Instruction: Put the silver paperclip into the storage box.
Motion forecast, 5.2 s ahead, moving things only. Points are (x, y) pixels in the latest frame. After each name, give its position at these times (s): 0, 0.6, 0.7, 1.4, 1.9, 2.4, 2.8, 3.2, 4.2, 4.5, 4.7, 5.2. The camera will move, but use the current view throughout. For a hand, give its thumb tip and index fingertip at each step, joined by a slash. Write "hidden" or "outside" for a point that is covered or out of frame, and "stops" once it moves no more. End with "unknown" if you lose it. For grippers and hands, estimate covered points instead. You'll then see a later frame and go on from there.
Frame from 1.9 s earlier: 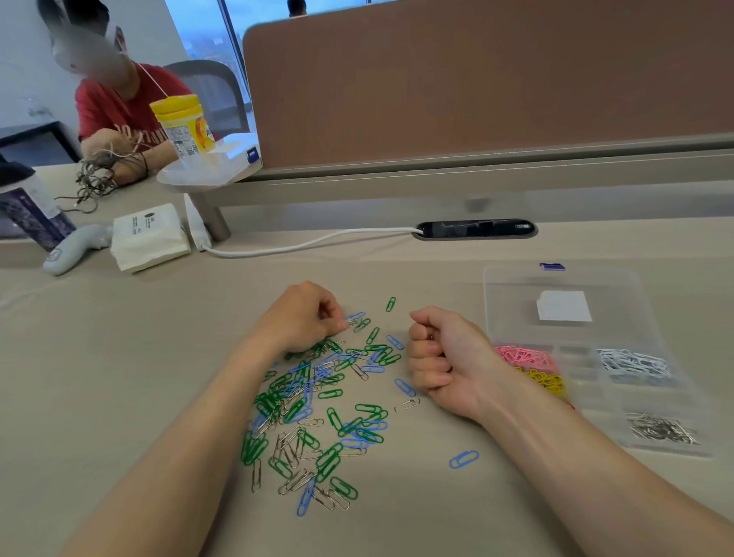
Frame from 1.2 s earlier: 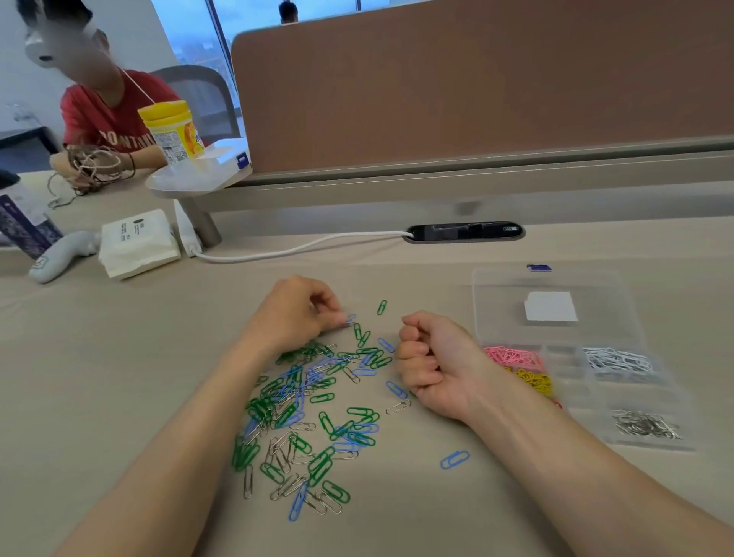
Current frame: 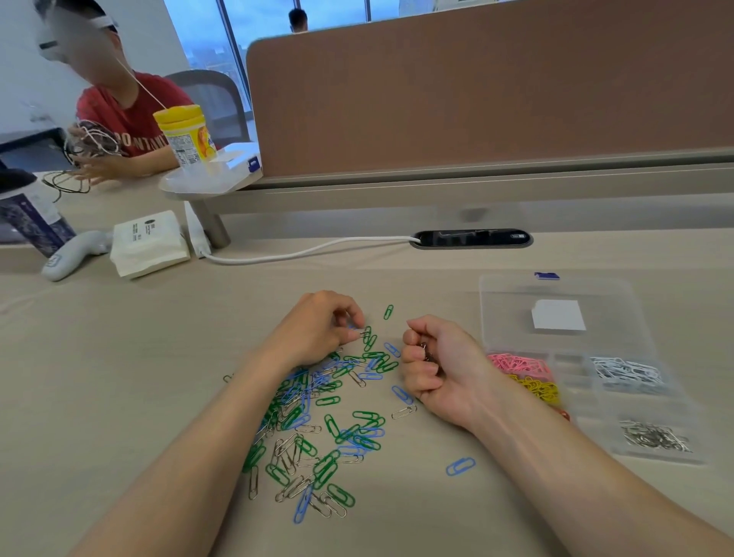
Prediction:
bunch of silver paperclips: (423, 347) (423, 354) (423, 354) (421, 355) (423, 354) (411, 368) (417, 368) (423, 369) (424, 368) (414, 369) (414, 379) (422, 368)
left hand: (356, 336)/(360, 328) (391, 316)/(390, 314) (355, 314)/(352, 315) (334, 349)/(332, 353) (338, 346)/(338, 331) (392, 342)/(390, 337) (313, 367)/(308, 362) (313, 350)/(305, 346) (290, 357)/(299, 365) (334, 334)/(338, 340) (399, 359)/(399, 348) (311, 342)/(311, 340)
right hand: (403, 326)/(414, 339) (401, 329)/(407, 338) (405, 326)/(417, 338) (395, 329)/(404, 343) (395, 329)/(400, 341) (386, 334)/(384, 350) (389, 332)/(408, 349) (390, 332)/(408, 349) (391, 333)/(403, 349) (387, 334)/(375, 354) (379, 341)/(380, 355) (390, 335)/(402, 351)

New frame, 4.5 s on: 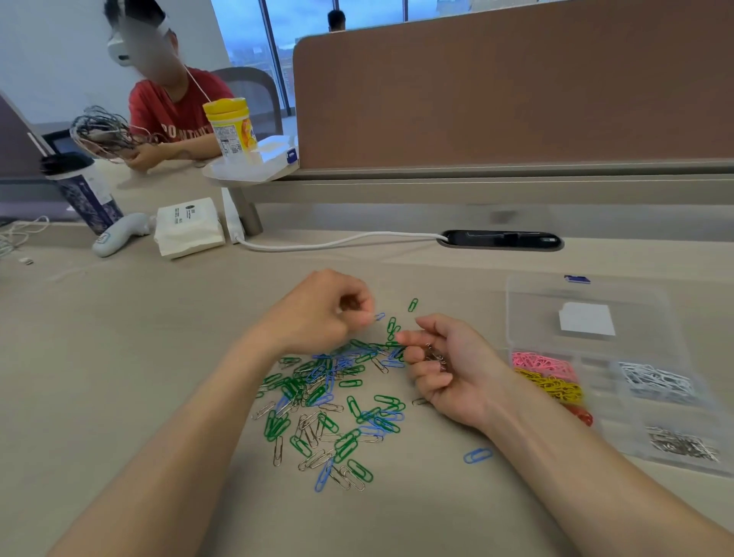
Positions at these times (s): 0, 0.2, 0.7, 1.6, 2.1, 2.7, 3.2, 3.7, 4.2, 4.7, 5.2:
left hand: (361, 319)/(365, 324) (423, 345)/(423, 335) (336, 327)/(337, 325) (398, 324)/(396, 321) (376, 334)/(376, 337) (374, 357)/(375, 357) (367, 331)/(362, 331) (348, 349)/(347, 352) (332, 340)/(343, 335) (356, 342)/(384, 338) (365, 345)/(372, 357)
right hand: (412, 323)/(400, 340) (404, 329)/(405, 340) (415, 324)/(427, 338) (413, 325)/(420, 337) (418, 322)/(425, 336) (419, 323)/(433, 336) (411, 329)/(417, 340) (404, 330)/(409, 345) (400, 332)/(401, 347) (368, 358)/(361, 370) (370, 358)/(361, 375)

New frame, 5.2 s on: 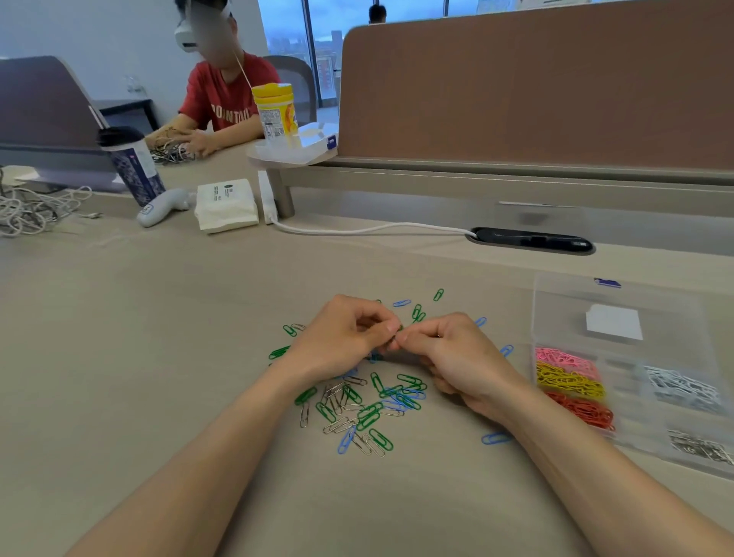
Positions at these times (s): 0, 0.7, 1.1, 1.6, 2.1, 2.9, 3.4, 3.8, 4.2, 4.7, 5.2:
bunch of silver paperclips: hidden hidden (445, 342) (452, 348) (452, 345) (451, 341) (445, 343) (446, 344) (429, 360) (462, 325) outside
left hand: (394, 324)/(400, 336) (393, 320)/(394, 331) (375, 331)/(371, 332) (374, 328)/(370, 332) (351, 317)/(342, 319) (336, 349)/(339, 348) (336, 362)/(336, 355) (328, 356)/(329, 360) (400, 345)/(396, 338) (407, 333)/(396, 334) (582, 430)/(562, 384)
right hand: (398, 336)/(389, 351) (405, 330)/(397, 347) (415, 318)/(429, 331) (420, 315)/(438, 330) (418, 321)/(443, 331) (418, 320)/(442, 335) (416, 322)/(431, 335) (416, 324)/(429, 336) (403, 326)/(399, 347) (431, 301)/(455, 320) outside

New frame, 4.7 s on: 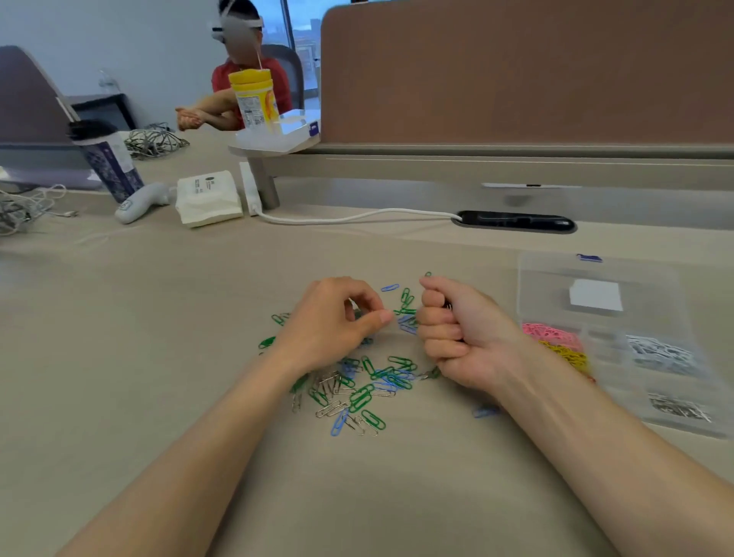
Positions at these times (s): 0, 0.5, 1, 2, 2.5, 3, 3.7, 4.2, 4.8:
bunch of silver paperclips: (447, 304) outside (716, 343) (671, 402) stops
left hand: (394, 314)/(382, 316) (564, 396)/(544, 354) (567, 394)/(548, 363) (563, 391)/(549, 358) (555, 365)/(538, 339) (332, 305)/(321, 313) (333, 377)/(330, 378) (328, 386)/(342, 373) (322, 363)/(315, 365)
right hand: (416, 281)/(440, 298) (711, 275)/outside (696, 295)/(695, 340) (702, 296)/(671, 335) (722, 271)/(725, 326) (417, 323)/(423, 327) (415, 378)/(425, 376) (421, 379)/(433, 373) (425, 375)/(435, 370)

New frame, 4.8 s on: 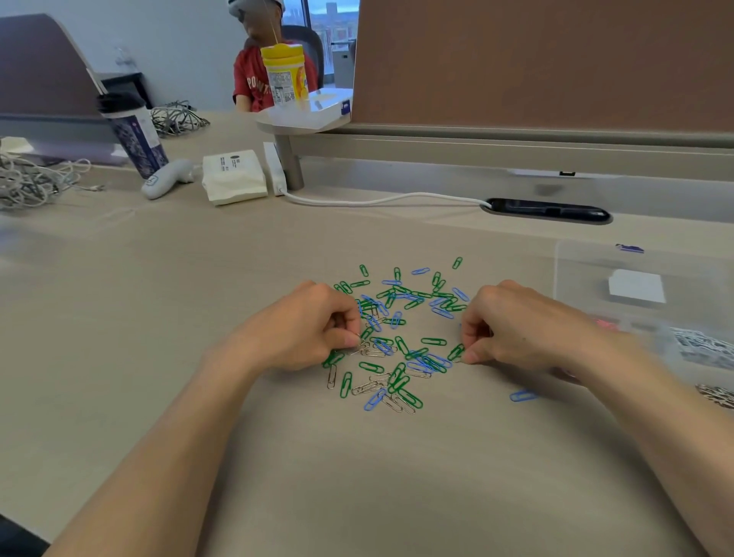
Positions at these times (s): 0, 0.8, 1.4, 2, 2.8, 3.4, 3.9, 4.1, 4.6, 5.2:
bunch of silver paperclips: hidden hidden (443, 334) (448, 332) (455, 328) (465, 318) (474, 310) (467, 317) (456, 326) (455, 329)
left hand: (357, 339)/(350, 340) (364, 350)/(359, 351) (403, 308)/(402, 308) (380, 319)/(379, 322) (412, 314)/(408, 320) (422, 365)/(414, 360) (422, 363)/(415, 361) (418, 345)/(411, 348) (375, 379)/(375, 358) (375, 391)/(379, 360)
right hand: (461, 357)/(471, 352) (429, 328)/(428, 337) (417, 307)/(420, 323) (431, 294)/(454, 309) (431, 296)/(418, 320) (448, 288)/(468, 302) (447, 287)/(462, 301) (442, 291)/(447, 308) (425, 305)/(443, 319) (425, 305)/(440, 320)

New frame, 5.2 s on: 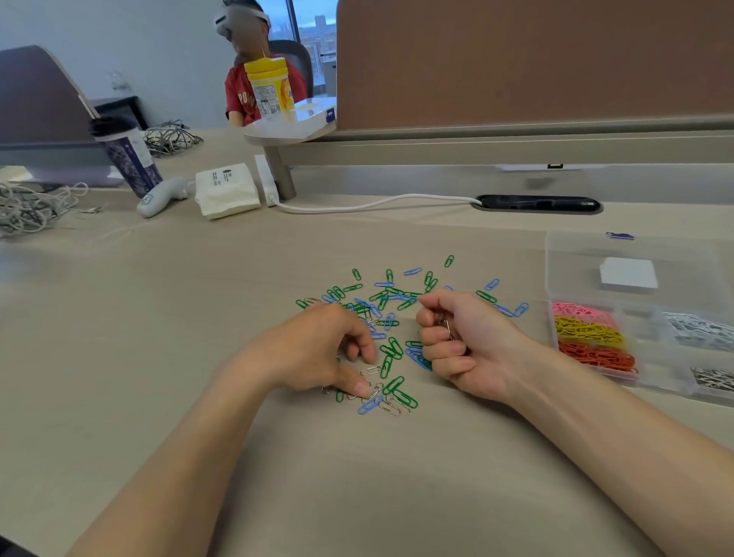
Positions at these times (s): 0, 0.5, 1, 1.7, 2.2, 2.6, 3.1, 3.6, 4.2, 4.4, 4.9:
bunch of silver paperclips: (447, 327) (446, 324) (443, 329) (455, 319) (452, 323) (452, 324) (416, 346) (395, 300) (386, 325) (394, 316) (406, 291)
left hand: (372, 394)/(374, 363) (380, 382)/(377, 370) (357, 359)/(365, 364) (405, 411)/(407, 384) (404, 400)/(402, 398) (391, 389)/(396, 397) (406, 323)/(405, 311) (340, 384)/(309, 377) (372, 324)/(366, 326) (387, 309)/(378, 310) (317, 301)/(314, 292)
right hand: (417, 305)/(431, 319) (417, 303)/(431, 320) (418, 303)/(417, 324) (425, 299)/(441, 313) (423, 300)/(437, 316) (423, 300)/(437, 316) (387, 312)/(394, 333) (367, 285)/(386, 296) (354, 300)/(349, 316) (367, 299)/(373, 299) (379, 277)/(400, 287)

